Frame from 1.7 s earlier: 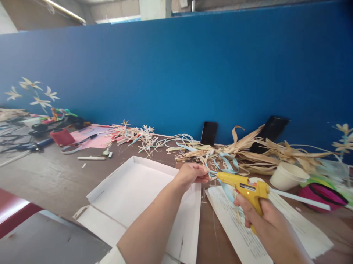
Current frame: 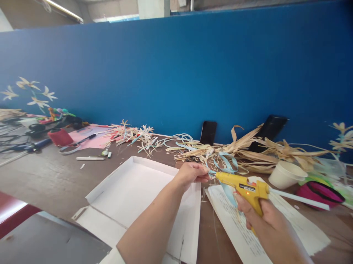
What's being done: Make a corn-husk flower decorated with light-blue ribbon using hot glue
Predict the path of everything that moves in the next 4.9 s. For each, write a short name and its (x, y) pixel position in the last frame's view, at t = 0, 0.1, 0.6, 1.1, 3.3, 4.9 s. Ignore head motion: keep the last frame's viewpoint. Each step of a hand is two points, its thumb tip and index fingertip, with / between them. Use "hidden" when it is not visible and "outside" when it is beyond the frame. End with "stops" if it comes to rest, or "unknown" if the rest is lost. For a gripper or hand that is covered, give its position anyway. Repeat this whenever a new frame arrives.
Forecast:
right hand: (240, 195)/(243, 209) (240, 195)/(243, 209) (240, 195)/(240, 204) (240, 196)/(240, 200) unknown

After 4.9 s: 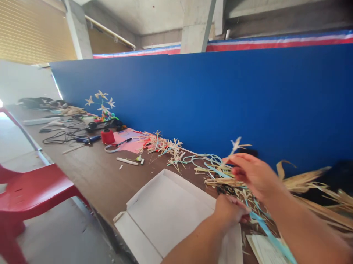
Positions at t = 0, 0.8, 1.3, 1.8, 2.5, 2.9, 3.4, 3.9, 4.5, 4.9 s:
small corn-husk flower: hidden hidden hidden (213, 145) (216, 156) hidden hidden hidden hidden hidden
small corn-husk flower: hidden hidden hidden hidden hidden hidden hidden (262, 143) (279, 201) (266, 200)
right hand: (229, 158)/(228, 159) (199, 162)/(199, 160) (183, 162)/(184, 161) (211, 155)/(212, 157) (214, 164)/(216, 168) (180, 163)/(183, 163) unknown

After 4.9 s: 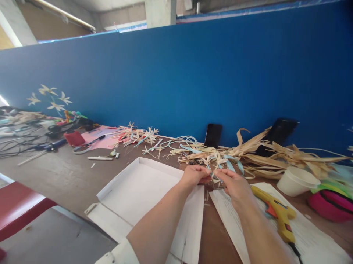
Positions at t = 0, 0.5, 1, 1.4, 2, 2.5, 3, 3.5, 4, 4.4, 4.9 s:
right hand: (216, 170)/(215, 171) (215, 170)/(215, 170) (215, 170)/(215, 171) (215, 170)/(215, 172) (215, 173)/(216, 174) (215, 173)/(215, 174) (215, 175)/(215, 176) (214, 177)/(215, 179) (213, 177)/(215, 178) (214, 176)/(216, 177) (213, 176)/(219, 173)

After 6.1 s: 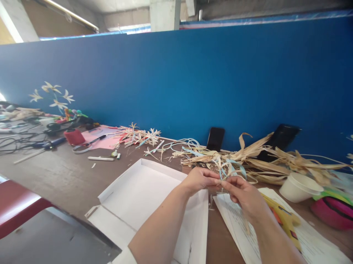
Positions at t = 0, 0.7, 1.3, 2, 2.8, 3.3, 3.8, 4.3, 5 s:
left hand: (222, 182)/(220, 178) (223, 186)/(222, 178) (224, 187)/(223, 179) (226, 183)/(220, 178) (223, 179)/(219, 176) (217, 179)/(217, 176) (214, 178)/(217, 175) (214, 177)/(220, 174) (222, 180)/(225, 180)
right hand: (223, 180)/(227, 185) (225, 181)/(228, 182) (225, 181)/(227, 183) (224, 179)/(225, 181) (225, 178)/(222, 179) (222, 181)/(220, 178) (221, 181)/(219, 177) (219, 183)/(217, 176) (228, 185)/(220, 175)

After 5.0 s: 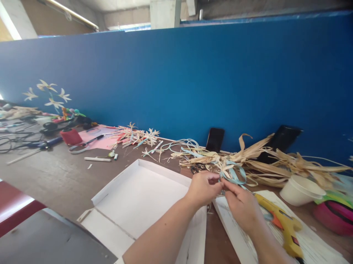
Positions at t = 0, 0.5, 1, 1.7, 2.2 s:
stem with light-blue ribbon: (222, 180) (222, 184) (224, 183) (225, 187) (227, 179)
small corn-husk flower: (224, 168) (225, 166) (230, 167) (240, 172) (240, 165)
right hand: (227, 189)/(219, 177) (225, 183)/(222, 182) (226, 182)/(224, 181) (233, 182)/(230, 184) (233, 176)/(232, 178)

